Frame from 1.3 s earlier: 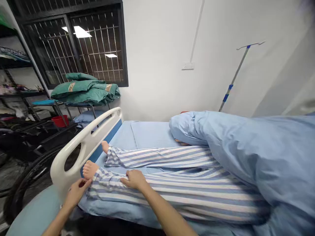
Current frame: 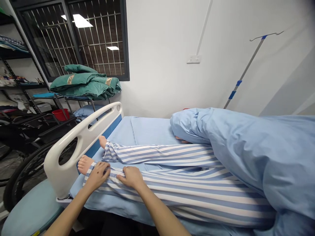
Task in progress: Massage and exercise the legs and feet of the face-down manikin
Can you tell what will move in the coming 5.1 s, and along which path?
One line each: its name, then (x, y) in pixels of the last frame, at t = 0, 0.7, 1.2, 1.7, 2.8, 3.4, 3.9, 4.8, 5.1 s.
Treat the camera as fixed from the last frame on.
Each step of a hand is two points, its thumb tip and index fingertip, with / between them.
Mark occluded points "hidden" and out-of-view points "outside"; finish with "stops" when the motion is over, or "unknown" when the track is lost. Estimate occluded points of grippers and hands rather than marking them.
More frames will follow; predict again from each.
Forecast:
left hand: (109, 169)/(111, 168) (99, 167)/(107, 160) (105, 169)/(108, 169) (112, 163)/(115, 163) (115, 140)/(116, 145) (132, 138)/(131, 142) (147, 137)/(146, 142) (175, 138)/(175, 142) (161, 138)/(162, 142)
right hand: (118, 176)/(125, 173) (120, 173)/(123, 170) (120, 175)/(123, 171) (120, 175)/(123, 173) (120, 137)/(119, 144) (136, 135)/(135, 141) (152, 136)/(151, 142) (180, 135)/(180, 141) (184, 140)/(184, 145)

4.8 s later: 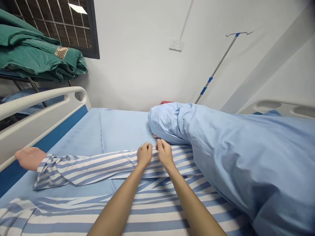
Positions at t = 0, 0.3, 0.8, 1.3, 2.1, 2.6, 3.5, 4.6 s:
left hand: (151, 144)/(152, 150) (134, 144)/(134, 151) (73, 151)/(73, 159) (100, 146)/(99, 154) (133, 146)/(133, 152) (152, 145)/(153, 151) (79, 150)/(79, 159) (125, 144)/(125, 150)
right hand: (158, 141)/(157, 149) (162, 146)/(161, 153) (79, 150)/(78, 158) (108, 142)/(106, 151) (141, 143)/(139, 151) (158, 142)/(156, 150) (109, 149)/(108, 159) (130, 143)/(129, 150)

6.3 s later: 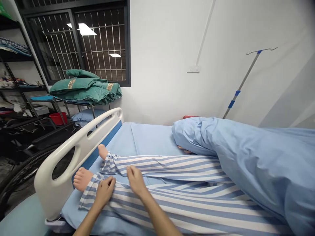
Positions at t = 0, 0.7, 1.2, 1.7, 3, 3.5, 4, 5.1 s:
left hand: (115, 179)/(111, 187) (127, 177)/(127, 185) (155, 185)/(153, 195) (180, 191)/(179, 202) (113, 178)/(111, 185) (124, 175)/(122, 185) (145, 182)/(143, 193) (201, 199)/(200, 211)
right hand: (128, 167)/(129, 176) (131, 179)/(131, 189) (159, 189)/(160, 201) (188, 197)/(189, 209) (113, 180)/(113, 191) (128, 181)/(128, 192) (150, 189)/(151, 201) (219, 204)/(217, 217)

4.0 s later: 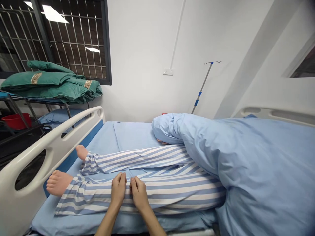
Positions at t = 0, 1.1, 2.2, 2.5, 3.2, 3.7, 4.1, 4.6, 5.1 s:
left hand: (126, 172)/(125, 182) (171, 176)/(170, 185) (98, 175)/(96, 183) (96, 172)/(95, 180) (113, 171)/(113, 180) (126, 170)/(126, 179) (136, 169)/(134, 178) (151, 170)/(149, 179) (162, 172)/(161, 181)
right hand: (131, 176)/(132, 187) (182, 176)/(181, 186) (102, 175)/(102, 185) (98, 176)/(96, 186) (117, 173)/(116, 183) (132, 171)/(130, 181) (144, 173)/(142, 183) (158, 173)/(158, 183) (171, 176)/(171, 185)

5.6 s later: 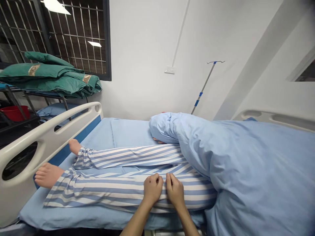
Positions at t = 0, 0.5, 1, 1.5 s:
left hand: (159, 176)/(160, 185) (121, 169)/(122, 176) (92, 176)/(94, 177) (90, 177)/(92, 178)
right hand: (168, 174)/(168, 182) (165, 177)/(166, 184) (162, 178)/(163, 185) (162, 178)/(163, 184)

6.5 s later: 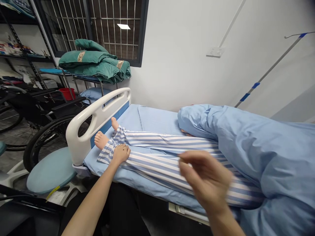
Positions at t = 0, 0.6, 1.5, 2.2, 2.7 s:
manikin in striped pajamas: (190, 161) (190, 161) (168, 145) (173, 153) (174, 151)
right hand: (170, 160)/(171, 157) (130, 143)/(133, 149) (109, 130)/(114, 120) (117, 136)/(121, 128) (121, 138)/(123, 131)

